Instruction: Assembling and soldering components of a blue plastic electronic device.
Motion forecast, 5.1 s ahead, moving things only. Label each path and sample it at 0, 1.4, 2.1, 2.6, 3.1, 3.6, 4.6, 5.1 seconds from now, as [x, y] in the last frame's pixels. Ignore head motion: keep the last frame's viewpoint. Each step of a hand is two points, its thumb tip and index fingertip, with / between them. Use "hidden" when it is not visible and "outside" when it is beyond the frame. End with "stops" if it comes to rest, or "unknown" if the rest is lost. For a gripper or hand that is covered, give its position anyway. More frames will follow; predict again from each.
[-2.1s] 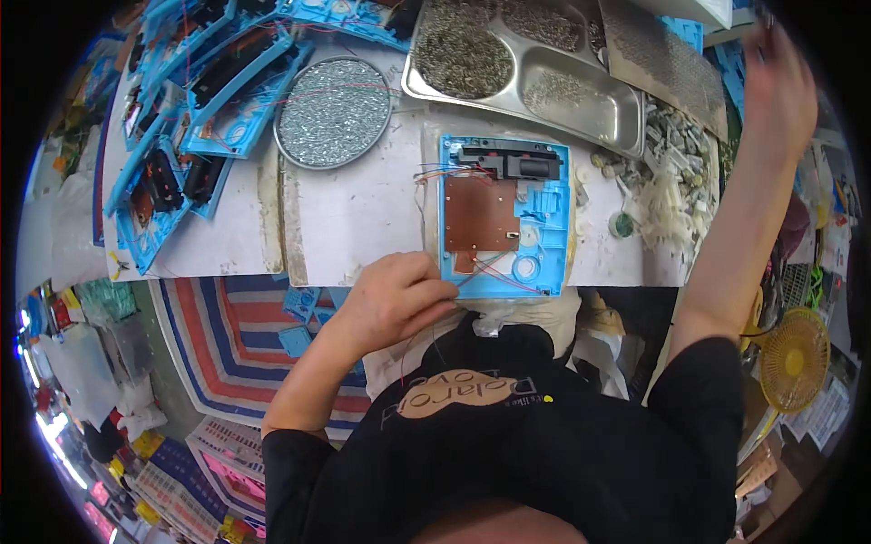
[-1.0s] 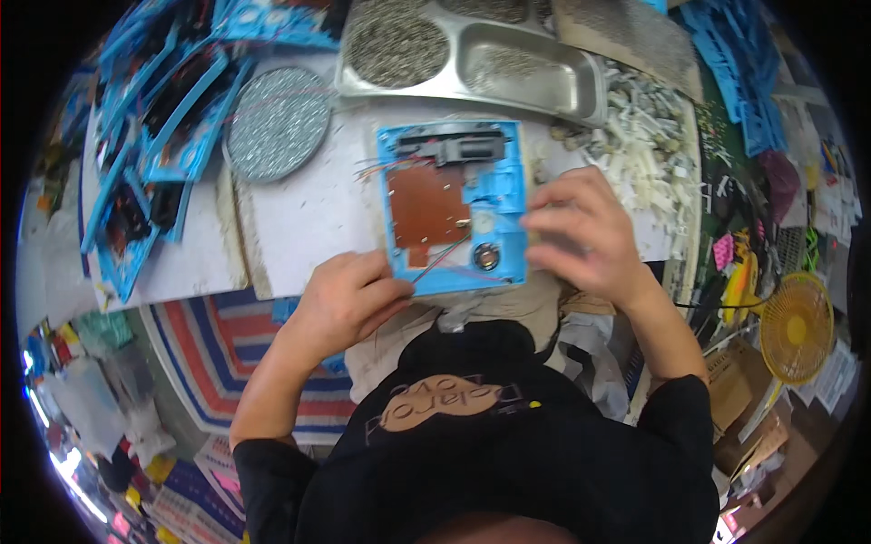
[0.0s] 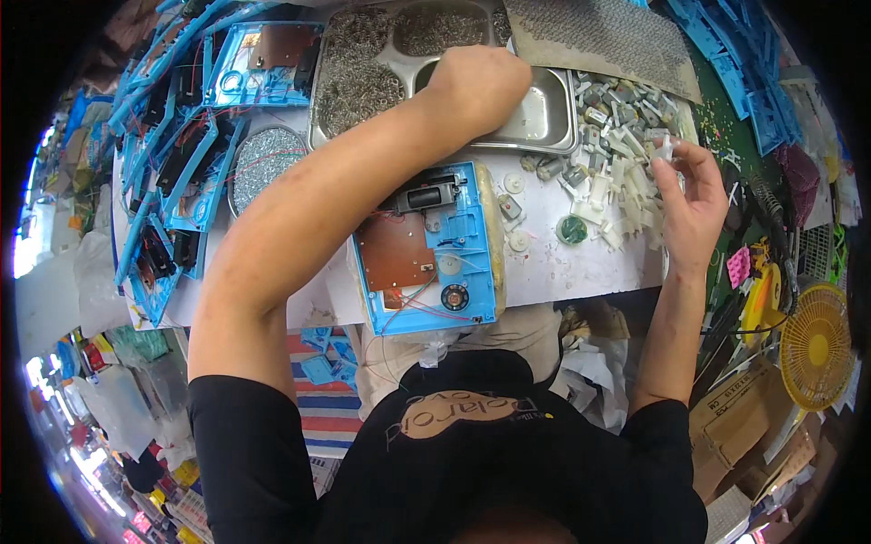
white plastic button with stem: [666, 150] [517, 323] [496, 270] [555, 304] [540, 272] [511, 271] [458, 260] [465, 265]
left hand: [500, 87]/[497, 85] [447, 321]/[456, 302] [423, 258]/[423, 250] [463, 275]/[463, 265] [463, 277]/[465, 265] [437, 244]/[432, 236] [433, 248]/[427, 242] [431, 274]/[435, 250]
right hand: [654, 161]/[666, 143] [522, 338]/[510, 296] [520, 283]/[513, 255] [570, 320]/[571, 286] [555, 286]/[557, 255] [529, 286]/[528, 257] [478, 279]/[472, 254] [640, 141]/[644, 123]

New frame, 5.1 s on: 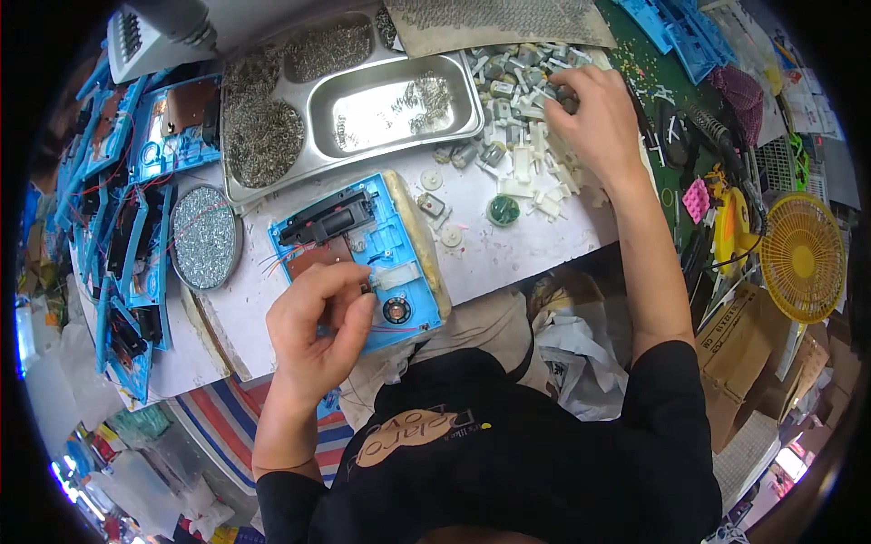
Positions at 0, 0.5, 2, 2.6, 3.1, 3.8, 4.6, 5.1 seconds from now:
small silver motor: [565, 97] [528, 112] [562, 139] [532, 200] [523, 197] [424, 289] [428, 305] [406, 322]
left hand: [366, 294]/[361, 271] [481, 147]/[461, 122] [398, 16]/[393, 13] [486, 141]/[485, 124] [407, 328]/[414, 316] [419, 323]/[398, 293] [402, 317]/[391, 307] [388, 327]/[374, 320]
right hand: [556, 101]/[557, 82] [515, 123]/[528, 97] [576, 152]/[574, 138] [542, 220]/[527, 182] [534, 215]/[513, 182] [437, 311]/[407, 264] [428, 318]/[411, 248] [425, 329]/[397, 317]

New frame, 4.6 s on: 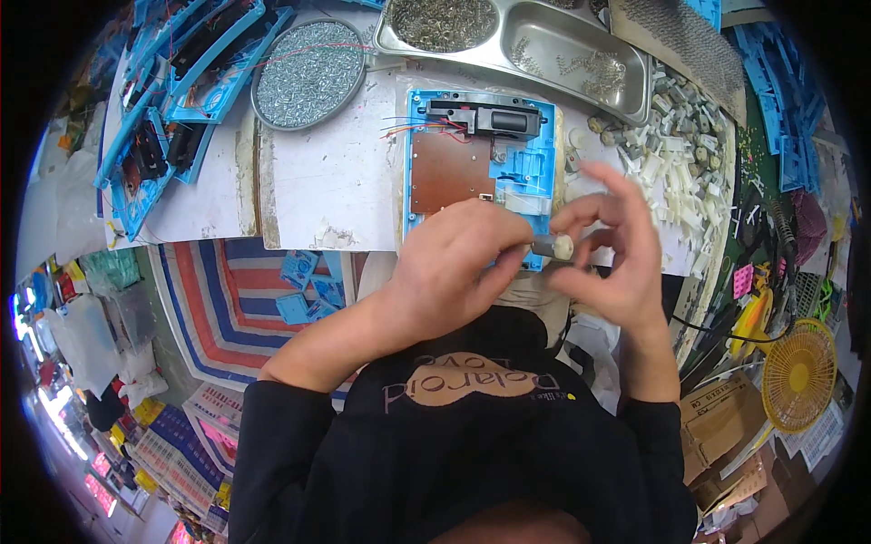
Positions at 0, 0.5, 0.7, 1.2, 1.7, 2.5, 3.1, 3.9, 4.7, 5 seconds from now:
small silver motor: [553, 246] [530, 251] [530, 248] [624, 175] [535, 164] hidden hidden hidden hidden hidden
left hand: [513, 246]/[526, 229] [498, 249]/[503, 234] [497, 250]/[504, 234] [512, 214]/[528, 198] [419, 154]/[412, 137] [437, 179]/[435, 167] [422, 189]/[416, 148] [416, 164]/[408, 150] [404, 148]/[399, 150] [384, 129]/[379, 117]
right hand: [541, 258]/[561, 186] [535, 268]/[542, 241] [543, 267]/[542, 245] [618, 193]/[640, 160] [542, 179]/[544, 151] [476, 155]/[465, 139] [486, 148]/[481, 137] [458, 153]/[454, 135] [453, 141]/[451, 125] [498, 157]/[492, 142]

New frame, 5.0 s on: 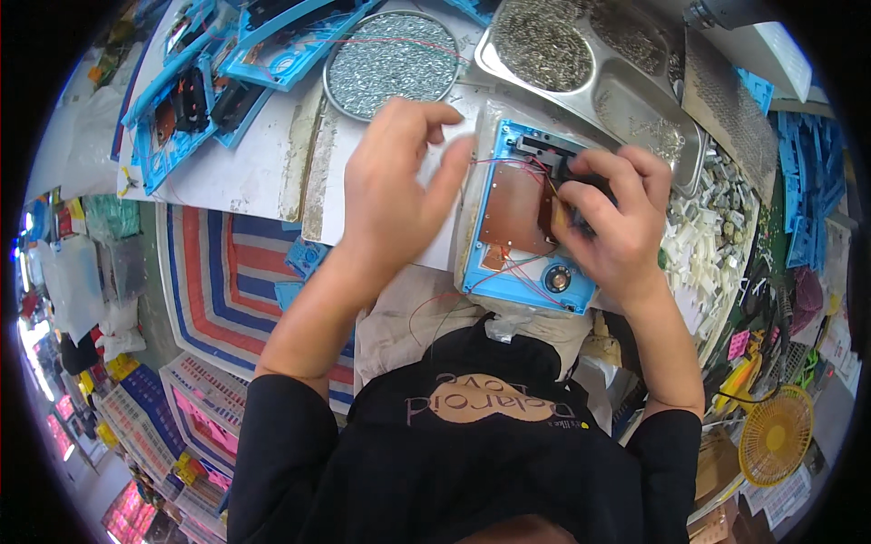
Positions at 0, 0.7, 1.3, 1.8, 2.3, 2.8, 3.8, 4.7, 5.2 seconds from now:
left hand: [472, 149]/[469, 136] [553, 211]/[567, 200] [563, 215]/[583, 206] [564, 214]/[584, 201] [513, 220]/[535, 205] [492, 164]/[499, 160] [535, 220]/[557, 209] [569, 208]/[585, 201] [566, 216]/[585, 210]
right hand: [565, 202]/[570, 190] [583, 223]/[593, 211] [632, 232]/[641, 227] [588, 227]/[605, 221] [587, 242]/[603, 239] [609, 237]/[622, 236] [558, 212]/[565, 200] [595, 222]/[607, 213] [624, 241]/[633, 233]

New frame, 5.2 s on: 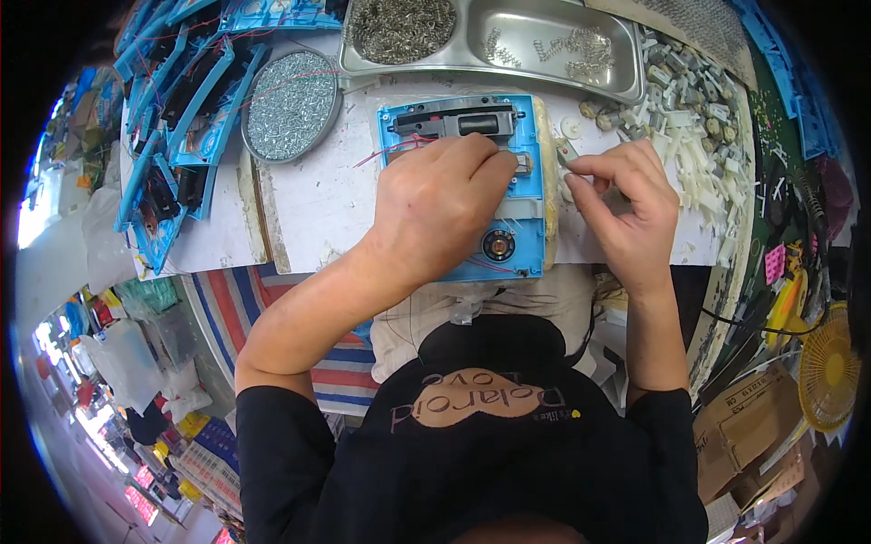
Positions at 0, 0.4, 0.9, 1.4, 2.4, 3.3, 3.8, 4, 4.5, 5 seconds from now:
left hand: [494, 176]/[506, 162] [494, 170]/[502, 159] [496, 172]/[509, 152] [496, 171]/[506, 155] [493, 167]/[506, 152] [449, 156]/[449, 145] [477, 200]/[490, 189] [496, 188]/[508, 172] [497, 180]/[511, 168] [502, 173]/[511, 158]
right hand: [573, 180]/[576, 167] [534, 181]/[539, 162] [534, 172]/[539, 163] [576, 162]/[582, 148] [542, 170]/[545, 152] [532, 199]/[542, 189] [533, 200]/[540, 191] [532, 196]/[539, 187] [549, 194]/[557, 181] [815, 269]/[808, 255]

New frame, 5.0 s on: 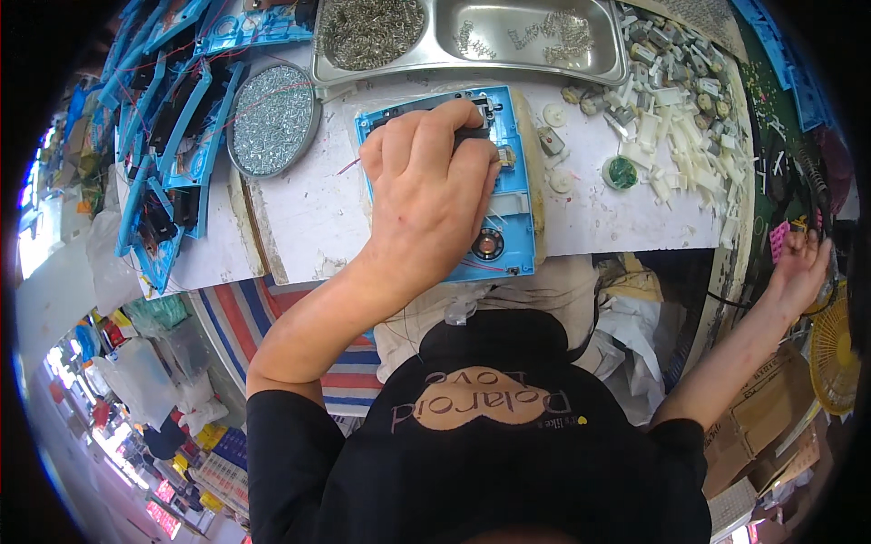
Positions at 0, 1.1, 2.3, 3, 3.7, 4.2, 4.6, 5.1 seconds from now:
black soldering iron: [808, 211] [625, 252] [628, 248] [623, 245] [609, 251] [620, 249] stops
right hand: [821, 243]/[813, 230] [605, 259]/[619, 220] [606, 259]/[622, 221] [601, 256]/[616, 218] [586, 257]/[597, 221] [598, 257]/[610, 221] stops

